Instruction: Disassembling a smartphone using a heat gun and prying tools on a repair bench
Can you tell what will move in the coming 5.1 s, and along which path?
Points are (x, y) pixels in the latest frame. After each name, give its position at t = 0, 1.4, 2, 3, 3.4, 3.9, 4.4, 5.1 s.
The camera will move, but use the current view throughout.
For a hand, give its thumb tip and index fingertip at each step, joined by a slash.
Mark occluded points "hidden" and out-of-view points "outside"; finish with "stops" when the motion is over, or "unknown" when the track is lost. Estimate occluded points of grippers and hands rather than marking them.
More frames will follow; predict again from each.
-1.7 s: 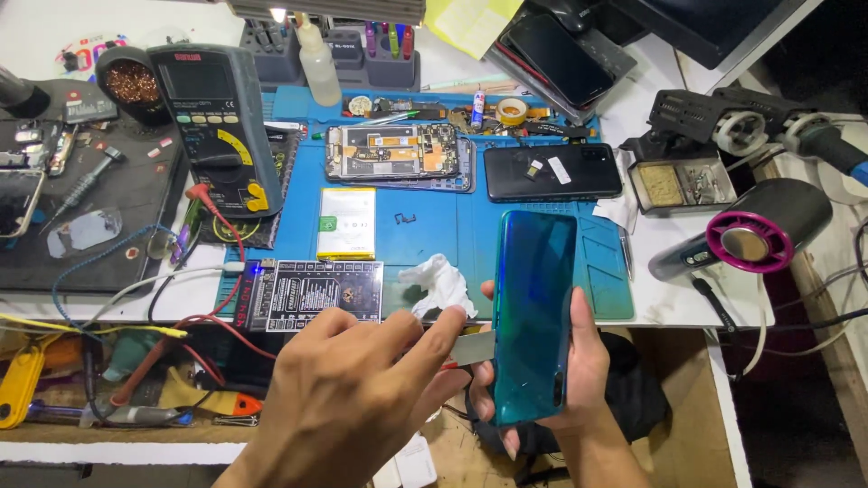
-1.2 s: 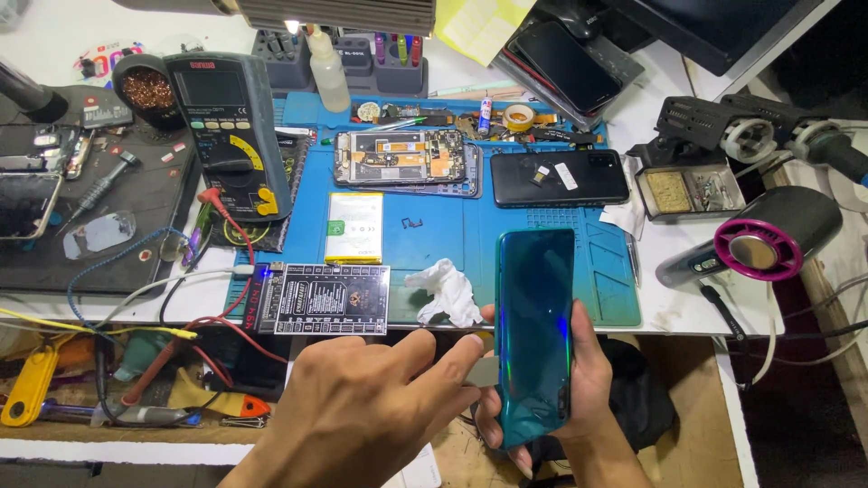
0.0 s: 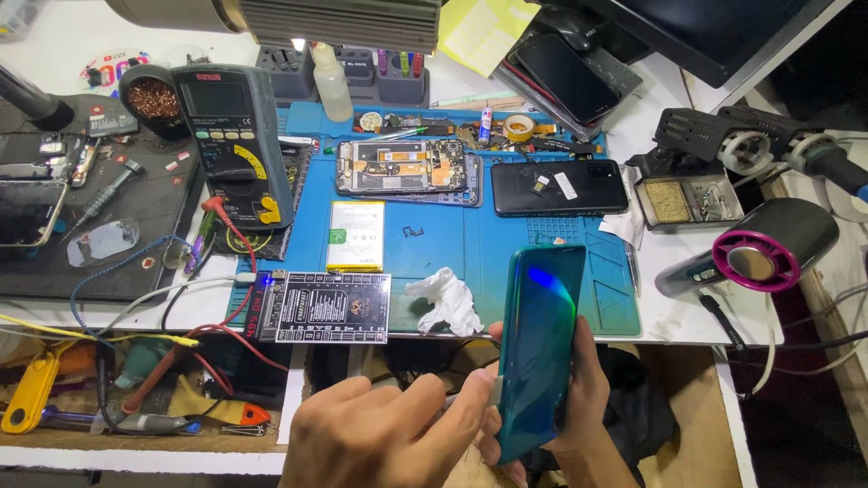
teal smartphone: (538, 351) (487, 362) stops
flat metal prying tool with red label: (461, 397) (420, 385) (420, 391) (421, 398) (440, 396) stops
left hand: (468, 388)/(480, 378) (440, 381)/(446, 375) (427, 382)/(451, 371) (428, 386)/(456, 379) (424, 395)/(431, 371) (424, 385)/(442, 364) stops
right hand: (583, 322)/(487, 330) (525, 325)/(436, 341) (531, 327)/(436, 343) (534, 329)/(452, 327) (533, 330)/(435, 346) (539, 330)/(443, 344) stops

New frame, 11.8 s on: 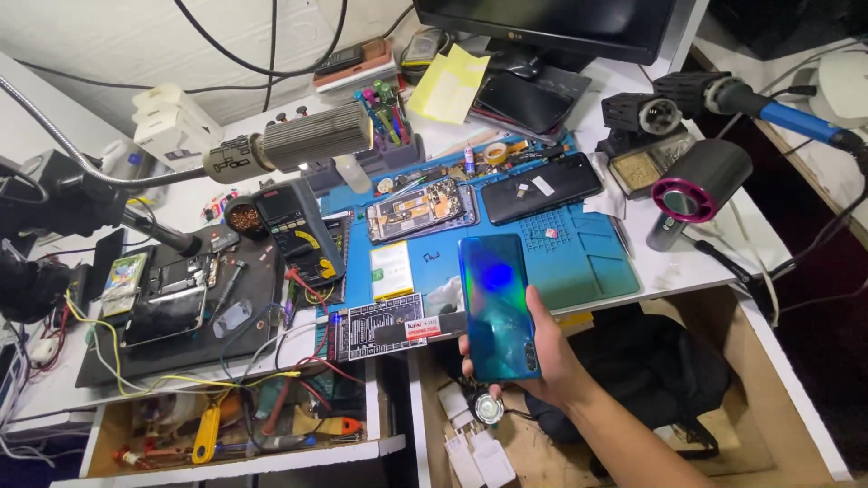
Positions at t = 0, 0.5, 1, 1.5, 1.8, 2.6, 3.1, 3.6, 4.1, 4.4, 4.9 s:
teal smartphone: (499, 308) (499, 317) (487, 334) (483, 341) (478, 346) (476, 350) stops
flat metal prying tool with red label: (422, 329) (424, 342) (416, 365) (393, 389) (410, 386) (409, 394) stops
black heat gun: hidden hidden (135, 396) (264, 328) (290, 301) (291, 284) (290, 282) (297, 287) (266, 269) (295, 293) (298, 282)
right hand: (531, 285)/(466, 323) (526, 293)/(466, 329) (512, 307)/(453, 340) (506, 311)/(450, 362) (498, 311)/(442, 352) (498, 317)/(444, 365) stops

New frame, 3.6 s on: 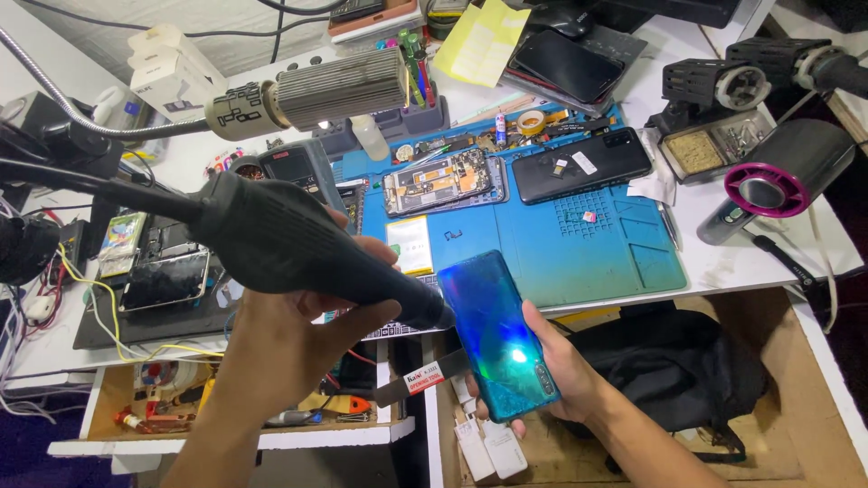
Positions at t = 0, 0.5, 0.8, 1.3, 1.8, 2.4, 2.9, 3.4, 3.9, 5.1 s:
black heat gun: (309, 255) (274, 232) (307, 262) (311, 250) (344, 284) (336, 276) (311, 249) (319, 267) (318, 267) (288, 246)
left hand: (385, 305)/(344, 229) (374, 288)/(323, 211) (394, 318)/(353, 238) (395, 309)/(357, 236) (410, 343)/(387, 259) (407, 335)/(380, 255) (390, 299)/(345, 225) (402, 325)/(371, 252) (404, 324)/(374, 251) (383, 292)/(330, 217)

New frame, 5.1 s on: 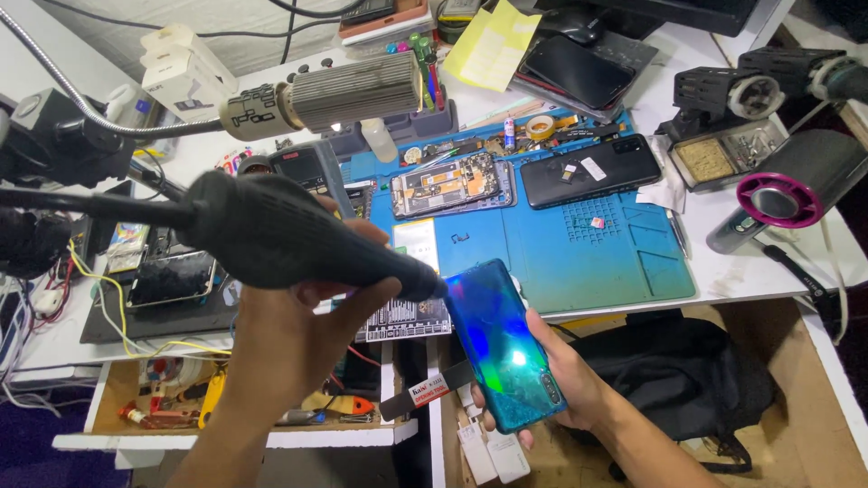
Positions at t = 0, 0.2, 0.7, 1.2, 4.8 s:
teal smartphone: (503, 346) (500, 341) (503, 341) (503, 344) (559, 233)
flat metal prying tool with red label: (429, 389) (427, 386) (428, 384) (428, 389) (476, 249)
black heat gun: (298, 245) (338, 283) (328, 275) (308, 253) hidden
left hand: (392, 292)/(341, 217) (413, 343)/(397, 277) (412, 342)/(377, 257) (399, 308)/(350, 231) unknown
right hand: (528, 308)/(464, 369) (527, 306)/(463, 357) (528, 306)/(463, 356) (527, 305)/(462, 364) (599, 214)/(523, 248)

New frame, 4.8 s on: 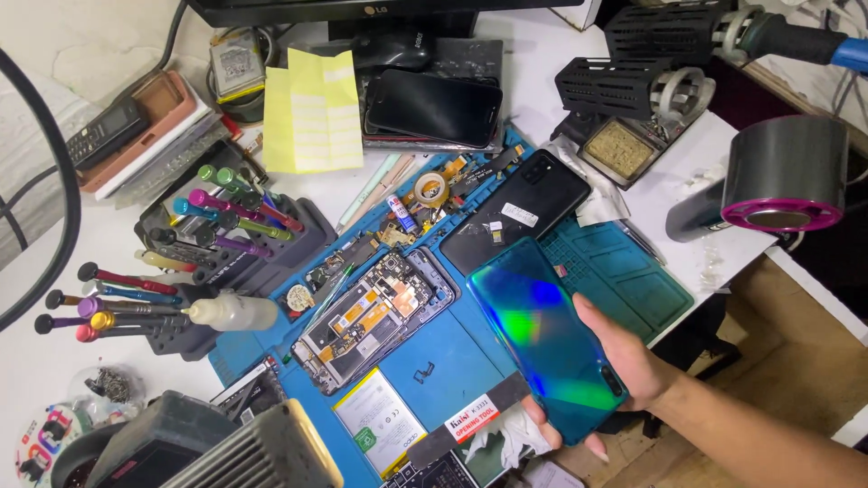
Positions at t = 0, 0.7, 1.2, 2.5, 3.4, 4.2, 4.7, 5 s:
teal smartphone: (548, 340) (568, 368) (570, 445) (587, 482) outside outside outside outside
flat metal prying tool with red label: (469, 419) (488, 455) outside outside outside stops
right hand: (577, 296)/(518, 378) (600, 322)/(513, 376) (585, 388)/outside (614, 435)/outside (632, 453)/outside (629, 465)/outside (634, 456)/outside (632, 450)/outside

